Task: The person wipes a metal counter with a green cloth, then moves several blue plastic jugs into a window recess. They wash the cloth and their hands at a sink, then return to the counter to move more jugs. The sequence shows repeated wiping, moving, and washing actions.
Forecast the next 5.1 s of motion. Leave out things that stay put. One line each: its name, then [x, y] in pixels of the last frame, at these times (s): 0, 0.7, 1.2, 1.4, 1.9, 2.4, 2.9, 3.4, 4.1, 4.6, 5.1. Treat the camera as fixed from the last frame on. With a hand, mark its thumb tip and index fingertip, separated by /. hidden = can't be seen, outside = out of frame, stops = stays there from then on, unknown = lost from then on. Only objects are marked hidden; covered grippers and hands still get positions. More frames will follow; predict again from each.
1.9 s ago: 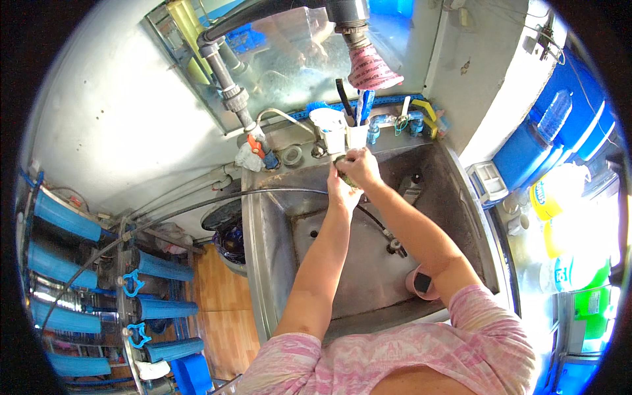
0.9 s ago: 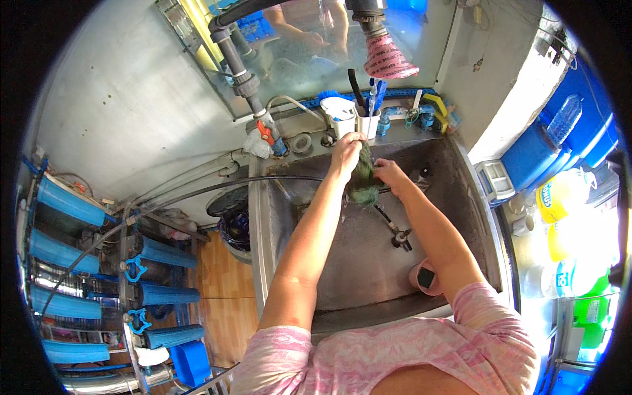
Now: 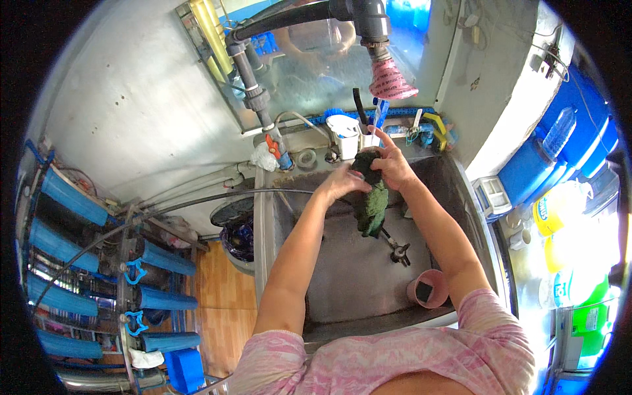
green cloth: [370, 193] [361, 193] [356, 200] [366, 193] [360, 161] [377, 186] [351, 170] [371, 171] [356, 180] [356, 162] [363, 183]
left hand: [365, 184]/[361, 175] [360, 175]/[354, 165] [332, 172]/[334, 166] [344, 160]/[344, 156] [379, 187]/[354, 164] [377, 174]/[373, 160] [330, 164]/[349, 159] [384, 173]/[378, 165] [346, 147]/[360, 147] [343, 148]/[354, 146] [386, 173]/[393, 177]
right hand: [372, 167]/[367, 135] [375, 159]/[364, 150] [366, 177]/[365, 168] [361, 173]/[362, 163] [368, 139]/[360, 131] [387, 173]/[377, 179] [367, 156]/[360, 160] [378, 150]/[359, 155] [348, 167]/[345, 170] [370, 145]/[366, 140] [356, 225]/[356, 218]

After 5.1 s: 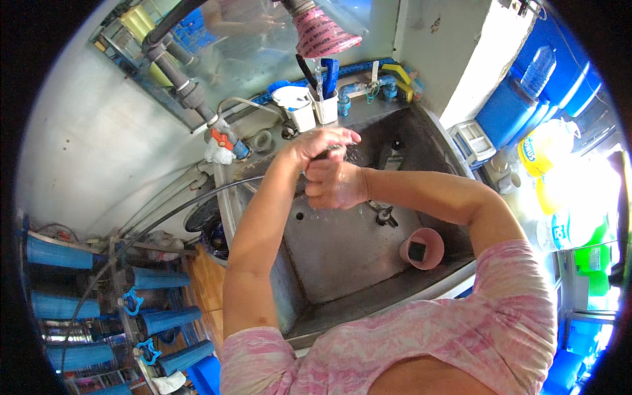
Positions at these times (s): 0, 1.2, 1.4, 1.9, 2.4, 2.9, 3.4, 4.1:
green cloth: [324, 156] [324, 136] [323, 145] [341, 160] [319, 162] [324, 157] [359, 160] [316, 149]
left hand: [348, 140]/[358, 142] [305, 109]/[308, 113] [311, 100]/[311, 101] [310, 142]/[310, 125] [330, 154]/[319, 142] [298, 117]/[306, 121] [314, 138]/[322, 132] [322, 167]/[316, 161]
right hand: [327, 204]/[325, 197] [331, 135]/[325, 124] [327, 137]/[316, 127] [325, 151]/[328, 139] [303, 131]/[305, 128] [335, 149]/[334, 140] [311, 122]/[318, 126] [308, 126]/[308, 124]

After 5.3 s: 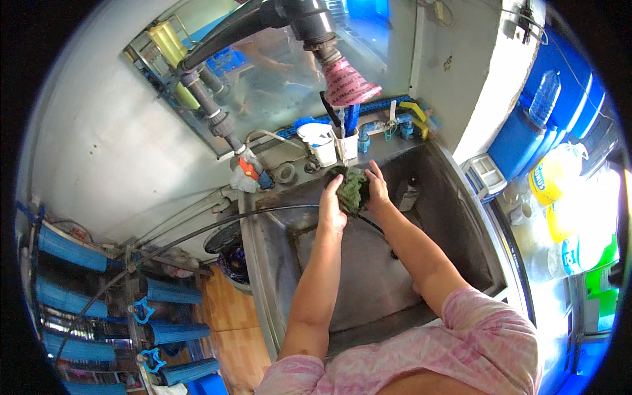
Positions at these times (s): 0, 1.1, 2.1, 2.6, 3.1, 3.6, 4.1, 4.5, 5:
green cloth: [350, 190] [349, 190] [337, 185] [338, 197] [334, 194] [344, 199] [346, 199] [338, 191] [343, 206]
left hand: [339, 177]/[345, 175] [320, 195]/[337, 188] [327, 186]/[342, 179] [313, 190]/[335, 178] [325, 182]/[342, 180] [330, 184]/[341, 188] [335, 195]/[328, 193] [320, 185]/[336, 182] [332, 192]/[340, 192]
right hand: [367, 169]/[366, 164] [340, 145]/[343, 151] [324, 177]/[333, 184] [332, 177]/[340, 175] [323, 185]/[331, 192] [338, 165]/[342, 176] [348, 191]/[352, 190] [329, 200]/[337, 184] [338, 174]/[340, 183]

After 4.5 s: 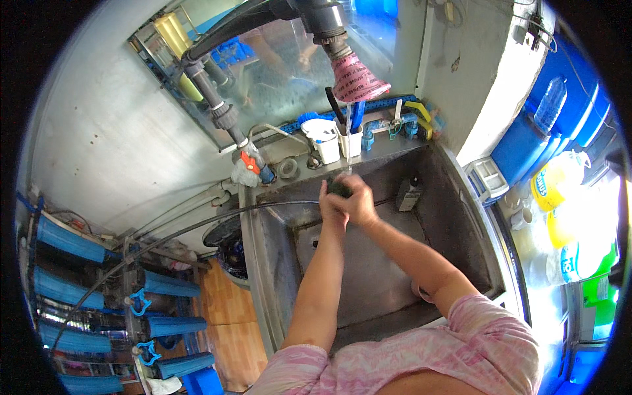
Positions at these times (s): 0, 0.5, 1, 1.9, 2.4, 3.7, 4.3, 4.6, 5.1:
green cloth: [340, 189] [345, 203] [357, 205] [363, 214] [367, 176] [343, 184] [333, 185] [336, 179] [343, 257]
left hand: [322, 181]/[339, 179] [333, 189]/[342, 189] [344, 210]/[334, 182] [342, 168]/[332, 161] [356, 195]/[348, 189] [361, 188]/[355, 178] [315, 178]/[333, 169] [322, 165]/[334, 161] [372, 241]/[381, 239]
right hand: [330, 197]/[339, 181] [341, 171]/[343, 180] [346, 191]/[336, 182] [336, 178]/[330, 155] [376, 159]/[373, 154] [359, 172]/[326, 182] [329, 158]/[330, 156] [349, 165]/[347, 161] [342, 288]/[338, 286]

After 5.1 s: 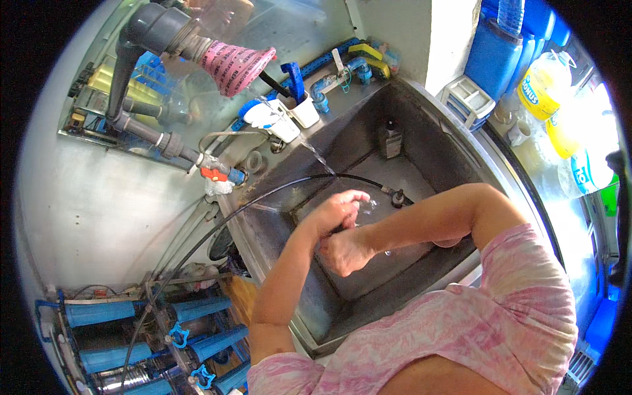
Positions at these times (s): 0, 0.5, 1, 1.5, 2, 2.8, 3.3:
green cloth: [334, 233] [347, 237] [357, 239] [495, 127] hidden hidden hidden
left hand: [358, 208]/[368, 201] [379, 255]/[383, 252] [359, 206]/[364, 220] [300, 134]/[306, 132] [309, 133]/[318, 144] [263, 154]/[266, 155] [207, 171]/[230, 169]
right hand: [344, 263]/[340, 262] [362, 288]/[357, 287] [380, 258]/[365, 257] [501, 146]/[501, 130] [478, 148]/[479, 141] [308, 123]/[299, 140] [280, 117]/[289, 117]

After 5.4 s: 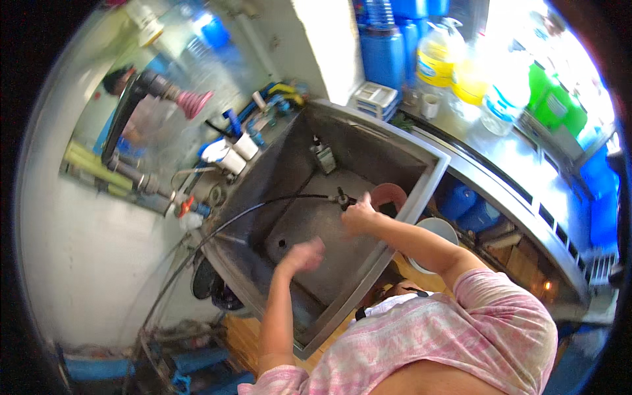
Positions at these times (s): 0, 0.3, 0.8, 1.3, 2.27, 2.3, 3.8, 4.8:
blue and black towel: hidden [562, 332] [562, 332] [562, 332] [562, 332] [562, 332] [544, 342] [560, 315]
left hand: [300, 234]/[316, 241] [342, 245]/[328, 225] [500, 285]/[495, 260] [610, 221]/[617, 182] [602, 173]/[602, 171] [604, 178]/[602, 177] [589, 285]/[582, 287] [590, 315]/[586, 322]
right hand: [328, 227]/[323, 221] [366, 243]/[366, 236] [499, 316]/[499, 316] [512, 367]/[514, 376] [552, 344]/[545, 350] [556, 341]/[550, 347] [575, 333]/[572, 333] [593, 322]/[593, 321]

